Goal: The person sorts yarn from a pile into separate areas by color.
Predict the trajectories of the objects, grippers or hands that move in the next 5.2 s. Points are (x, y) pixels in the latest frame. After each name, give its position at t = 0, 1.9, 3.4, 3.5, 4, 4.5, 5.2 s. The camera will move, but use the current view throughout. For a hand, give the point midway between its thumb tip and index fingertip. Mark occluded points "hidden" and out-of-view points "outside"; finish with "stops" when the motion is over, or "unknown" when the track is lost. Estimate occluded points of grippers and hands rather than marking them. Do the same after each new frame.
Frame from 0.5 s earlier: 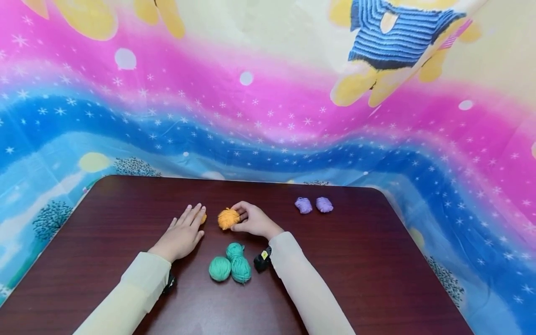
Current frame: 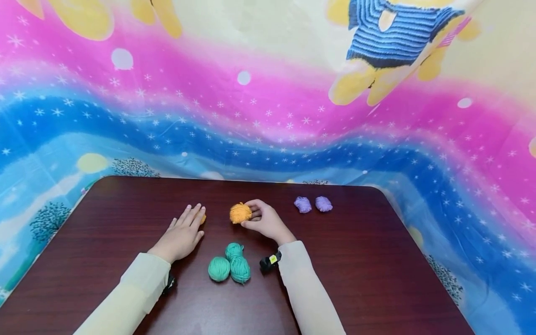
large orange yarn ball: (240, 213) (277, 207) stops
right hand: (245, 215) (283, 209) (289, 201) (290, 201) (296, 198) (301, 204) (301, 208)

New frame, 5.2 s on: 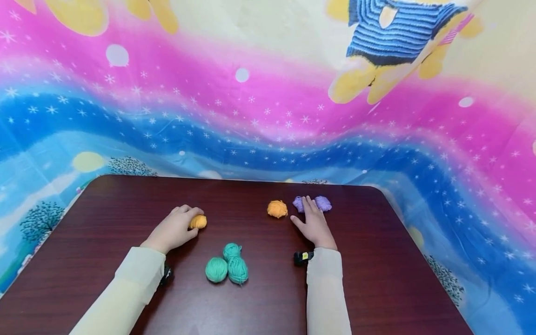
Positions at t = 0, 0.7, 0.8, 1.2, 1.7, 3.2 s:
small yellow-orange yarn ball: (198, 221) (223, 210) (228, 209) (241, 203) (246, 198) (256, 206)
left hand: (202, 222) (226, 211) (232, 210) (245, 206) (252, 199) (259, 206)

